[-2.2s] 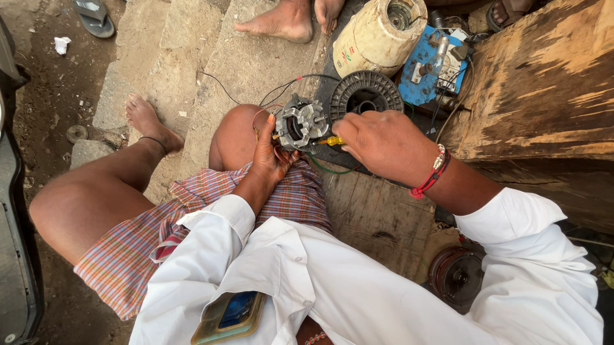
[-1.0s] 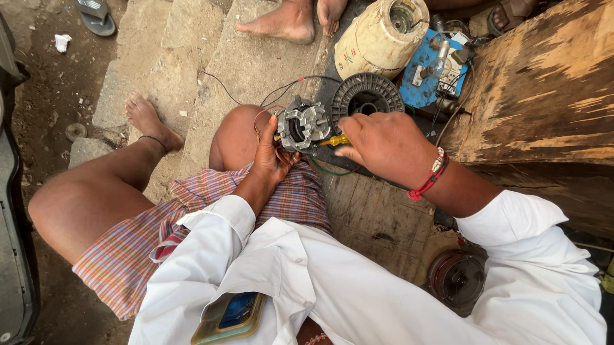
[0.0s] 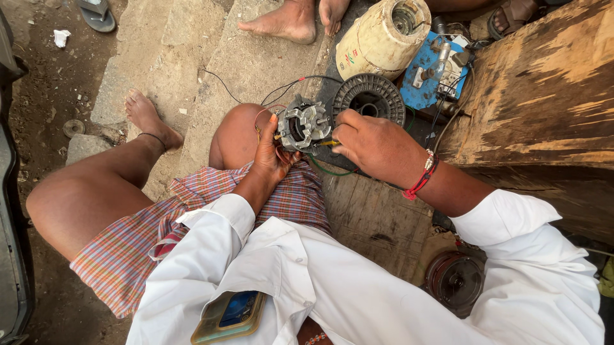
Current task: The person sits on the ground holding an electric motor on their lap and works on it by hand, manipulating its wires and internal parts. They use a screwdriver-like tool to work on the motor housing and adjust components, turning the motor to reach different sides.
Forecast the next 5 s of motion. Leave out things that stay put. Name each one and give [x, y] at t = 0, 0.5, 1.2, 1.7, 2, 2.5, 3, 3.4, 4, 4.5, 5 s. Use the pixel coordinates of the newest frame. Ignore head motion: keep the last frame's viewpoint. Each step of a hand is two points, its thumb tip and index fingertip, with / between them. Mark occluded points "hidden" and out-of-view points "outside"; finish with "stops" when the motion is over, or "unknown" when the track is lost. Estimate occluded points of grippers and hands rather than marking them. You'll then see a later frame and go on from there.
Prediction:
right hand: [337, 155]/[341, 141] [337, 147]/[342, 137] [343, 149]/[341, 138] [345, 148]/[344, 135] [339, 155]/[356, 136] [340, 156]/[358, 140] [338, 155]/[355, 135] [339, 154]/[354, 139] [339, 150]/[337, 143] [332, 155]/[335, 137] [338, 153]/[352, 134]

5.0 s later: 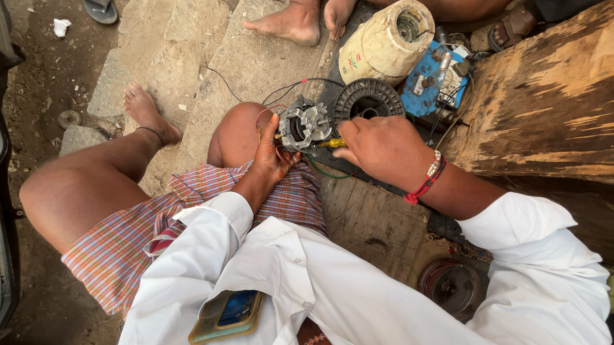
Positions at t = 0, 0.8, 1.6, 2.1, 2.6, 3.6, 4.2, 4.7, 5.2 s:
silver electric motor with wires: [304, 127] [306, 126] [305, 127] [303, 125] [302, 125] [306, 131] [307, 141] stops
yellow-handled screwdriver: [340, 143] [339, 144] [341, 144] [336, 146] [336, 147] [345, 149] [348, 127] stops
left hand: [275, 109]/[297, 117] [276, 109]/[299, 118] [275, 109]/[296, 115] [272, 107]/[294, 114] [272, 108]/[296, 114] [278, 111]/[289, 110] [285, 117]/[298, 116] stops
right hand: [340, 157]/[354, 139] [340, 155]/[352, 142] [339, 157]/[356, 145] [341, 156]/[349, 150] [341, 159]/[350, 147] [339, 158]/[356, 150] [353, 138]/[355, 128] [354, 134]/[354, 123] [351, 133]/[354, 122]

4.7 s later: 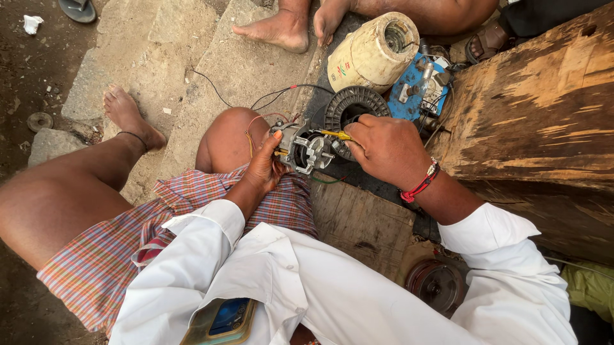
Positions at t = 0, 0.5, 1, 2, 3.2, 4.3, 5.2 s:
right hand: [349, 145]/[349, 134] [346, 144]/[349, 133] [348, 143]/[350, 132] [346, 143]/[351, 135] [340, 143]/[357, 138] [339, 156]/[348, 139] [340, 148]/[347, 141]

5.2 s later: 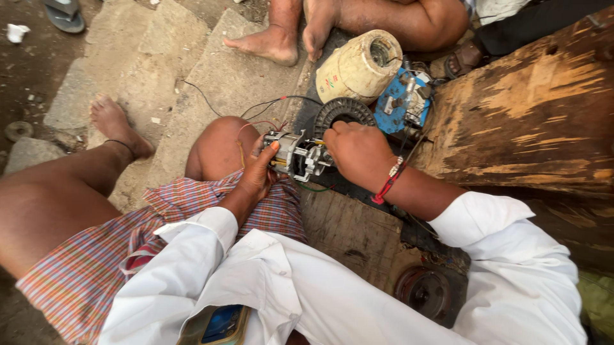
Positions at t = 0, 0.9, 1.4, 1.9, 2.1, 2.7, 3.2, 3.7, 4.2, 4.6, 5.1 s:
right hand: [331, 153]/[336, 146] [327, 142]/[342, 139] [333, 150]/[339, 135] [323, 141]/[336, 135] [330, 150]/[337, 130] [328, 146]/[338, 132] [327, 141]/[337, 134] [331, 146]/[338, 123] [327, 146]/[338, 139] [331, 150]/[339, 126] [328, 146]/[339, 140]

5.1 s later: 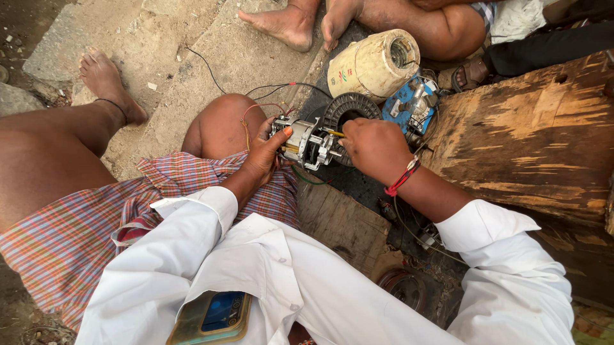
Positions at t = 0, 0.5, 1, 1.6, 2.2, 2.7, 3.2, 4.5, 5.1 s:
right hand: [341, 144]/[353, 140] [345, 150]/[352, 135] [340, 140]/[349, 142] [344, 142]/[353, 138] [344, 147]/[353, 128] [344, 145]/[355, 140] [347, 155]/[353, 129] [345, 151]/[356, 134] [342, 140]/[348, 149]

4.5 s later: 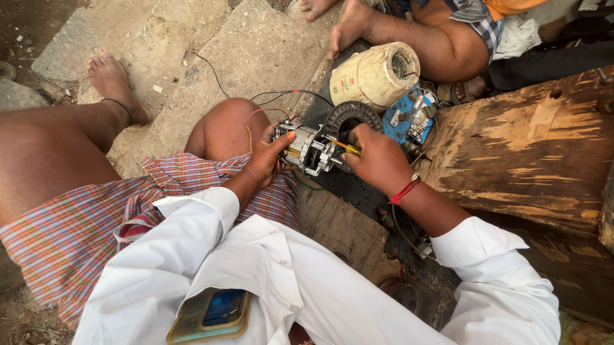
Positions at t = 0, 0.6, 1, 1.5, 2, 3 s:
right hand: [345, 158]/[356, 141] [343, 147]/[348, 155] [347, 159]/[356, 148] [353, 159]/[361, 150] [350, 161]/[357, 151] [344, 151]/[351, 151]

